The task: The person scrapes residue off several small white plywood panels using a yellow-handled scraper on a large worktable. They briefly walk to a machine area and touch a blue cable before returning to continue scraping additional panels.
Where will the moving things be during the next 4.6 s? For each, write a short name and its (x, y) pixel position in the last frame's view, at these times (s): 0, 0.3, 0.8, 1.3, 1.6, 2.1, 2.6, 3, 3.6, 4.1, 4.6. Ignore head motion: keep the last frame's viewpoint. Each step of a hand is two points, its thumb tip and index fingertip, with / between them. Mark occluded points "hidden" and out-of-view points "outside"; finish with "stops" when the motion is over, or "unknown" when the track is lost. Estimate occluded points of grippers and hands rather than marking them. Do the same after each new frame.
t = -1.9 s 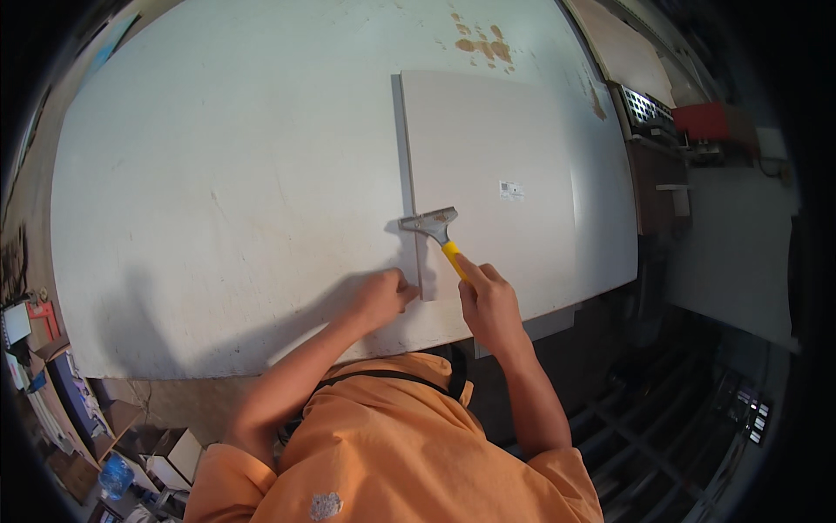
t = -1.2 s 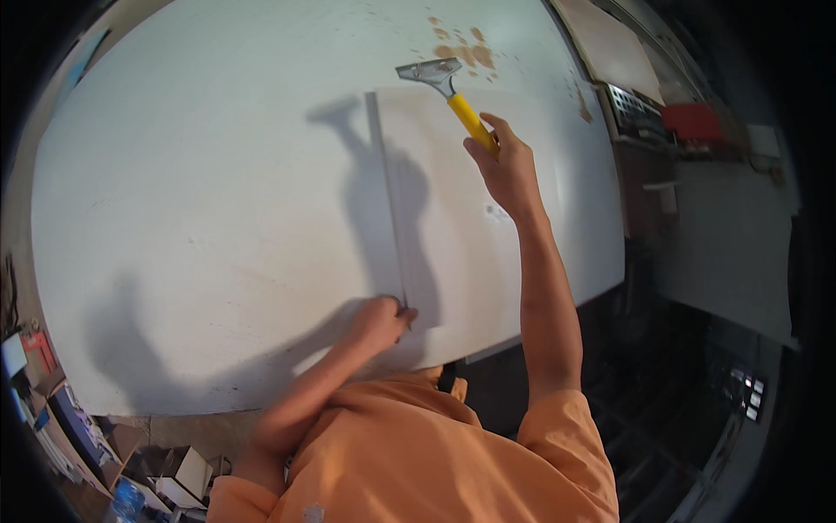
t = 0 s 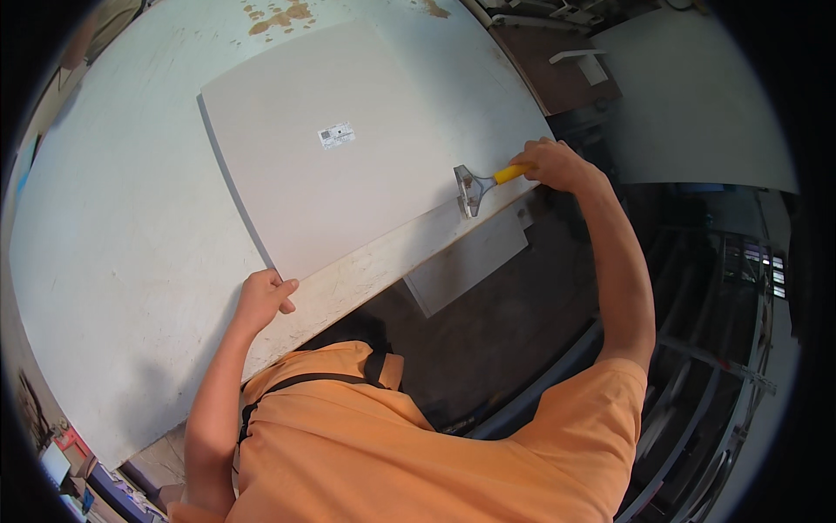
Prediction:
yellow-handled scraper: (494, 180) (491, 179) (486, 181) (458, 139) (389, 205) (354, 284) (362, 277) (296, 279) (201, 263) (174, 256) (193, 263)
large square white plywood panel: (327, 146) (326, 147) (327, 146) (323, 146) (303, 158) (266, 172) (265, 174) (264, 175) (262, 178) (262, 177) (252, 178)
left hand: (294, 282)/(283, 295) (294, 283)/(285, 295) (295, 284)/(287, 297) (303, 287)/(289, 297) (245, 287)/(236, 295) (169, 242)/(167, 257) (165, 257)/(168, 256) (164, 271)/(166, 255) (167, 274)/(169, 257) (166, 270)/(173, 261) (149, 270)/(168, 269)
right hand: (530, 176)/(514, 164) (528, 170)/(512, 160) (520, 170)/(503, 162) (471, 173)/(483, 167) (401, 246)/(420, 242) (402, 300)/(376, 283) (407, 280)/(379, 273) (341, 287)/(308, 277) (235, 267)/(213, 260) (204, 257)/(184, 250) (232, 267)/(203, 260)

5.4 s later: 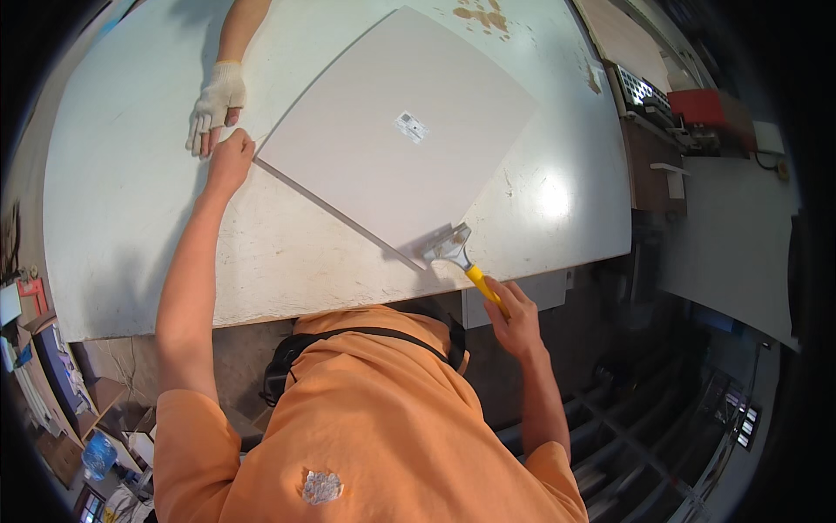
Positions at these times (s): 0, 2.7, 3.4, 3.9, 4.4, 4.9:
yellow-handled scraper: (468, 267) (464, 227) (542, 219) (308, 232) (422, 199) (460, 182)
large square white plywood panel: (398, 133) outside hidden hidden hidden hidden
left hand: (252, 145)/(246, 146) (186, 199)/(188, 198) (166, 216)/(163, 224) unknown
right hand: (490, 301)/(489, 278) (470, 264)/(480, 245) (517, 289)/(543, 268) (321, 280)/(334, 257) (419, 267)/(438, 251) (446, 234)/(464, 225)

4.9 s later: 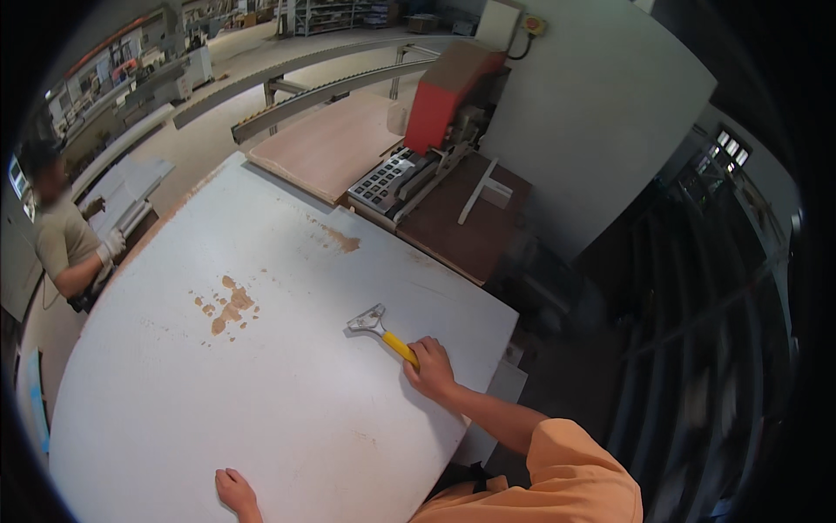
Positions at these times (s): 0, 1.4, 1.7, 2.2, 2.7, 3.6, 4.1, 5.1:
yellow-handled scraper: (384, 333) (368, 375) (368, 375) (368, 375) (368, 375) (414, 495) (350, 474) (237, 398)
narrow white plywood panel: hidden (376, 185) (359, 205) (290, 438) (286, 478) (297, 478) (293, 481) (291, 476)
left hand: (227, 471)/(229, 478) (260, 487)/(264, 493) (260, 487)/(264, 493) (282, 476)/(298, 486) (300, 501)/(312, 513) (269, 435)/(253, 440) (252, 449)/(246, 448) (256, 452)/(251, 449)
right hand: (409, 364)/(412, 351) (375, 209)/(372, 220) (356, 244)/(352, 252) (368, 470)/(372, 480) (362, 485)/(381, 488) (461, 501)/(440, 487) (397, 484)/(376, 469) (271, 414)/(258, 396)

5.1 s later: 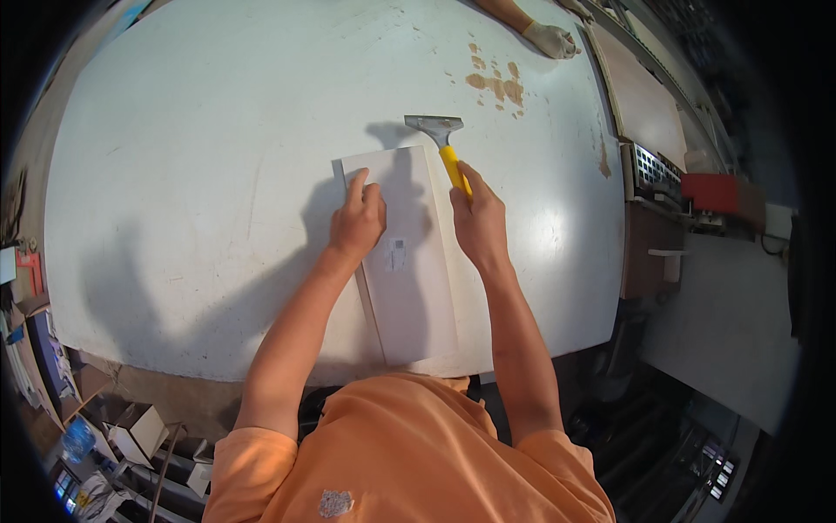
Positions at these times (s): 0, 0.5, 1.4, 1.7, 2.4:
yellow-handled scraper: (445, 148) (462, 263) (513, 291) (500, 298) (526, 292)
narrow white plywood panel: (402, 255) (423, 270) stops
left hand: (376, 197)/(374, 191) (409, 208)/(411, 212) (169, 263)/(171, 269) (243, 319)/(238, 319) (374, 292)/(364, 300)
right hand: (459, 194)/(462, 167) (472, 309)/(479, 283) (503, 327)/(514, 310) (493, 333)/(506, 315) (508, 323)/(525, 315)

